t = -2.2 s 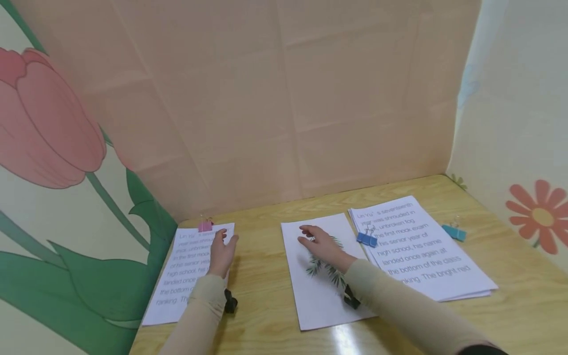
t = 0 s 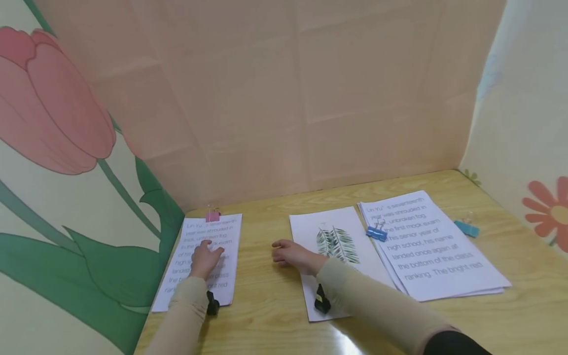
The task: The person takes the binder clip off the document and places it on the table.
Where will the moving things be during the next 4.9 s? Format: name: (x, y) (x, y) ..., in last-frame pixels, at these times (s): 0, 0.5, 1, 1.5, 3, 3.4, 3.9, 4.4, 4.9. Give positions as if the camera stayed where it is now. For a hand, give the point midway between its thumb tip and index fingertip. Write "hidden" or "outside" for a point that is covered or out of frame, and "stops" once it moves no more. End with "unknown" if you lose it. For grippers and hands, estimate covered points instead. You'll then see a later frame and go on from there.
white printed text document: (201, 261) (201, 261) (201, 261) (204, 260) (212, 264) (216, 266) (221, 269) (229, 268) (236, 269)
pink binder clip: (213, 216) (213, 216) (213, 216) (213, 216) (220, 217) (226, 218) (233, 218) (239, 219) (243, 219)
left hand: (225, 246) (214, 249) (198, 256) (192, 254) (195, 253) (199, 252) (206, 253) (213, 253) (221, 253)
right hand: (283, 251) (276, 254) (268, 257) (264, 258) (259, 263) (257, 265) (264, 269) (273, 269) (280, 270)

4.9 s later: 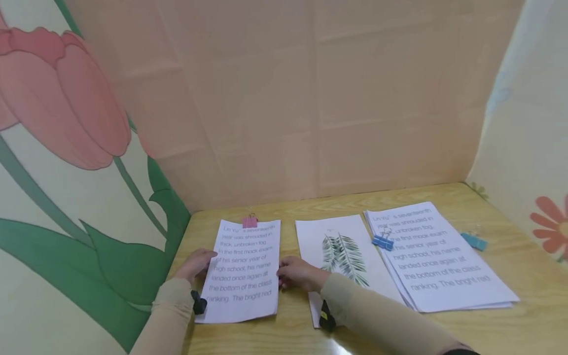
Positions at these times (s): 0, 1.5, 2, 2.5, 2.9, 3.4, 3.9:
pink binder clip: (249, 222) (256, 222) (257, 220) (255, 219) (255, 220) (257, 218) (261, 222)
left hand: (225, 255) (236, 237) (236, 234) (235, 235) (234, 236) (236, 234) (239, 233)
right hand: (285, 274) (290, 281) (294, 280) (296, 278) (299, 270) (306, 237) (286, 220)

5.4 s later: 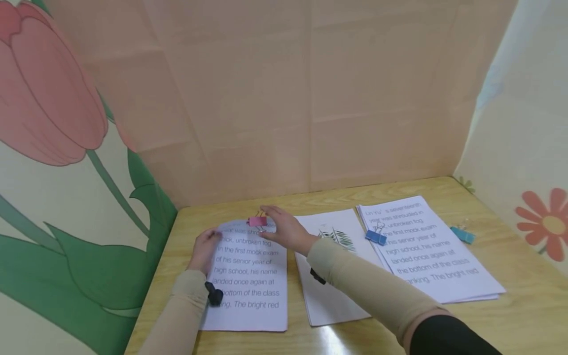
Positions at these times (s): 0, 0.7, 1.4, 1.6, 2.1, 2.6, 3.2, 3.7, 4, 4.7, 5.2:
pink binder clip: (257, 221) (257, 223) (263, 209) (264, 209) (274, 224) (284, 229) (295, 233) (299, 236) stops
right hand: (270, 221) (270, 221) (278, 212) (281, 211) (286, 217) (295, 221) (303, 226) (308, 230) stops

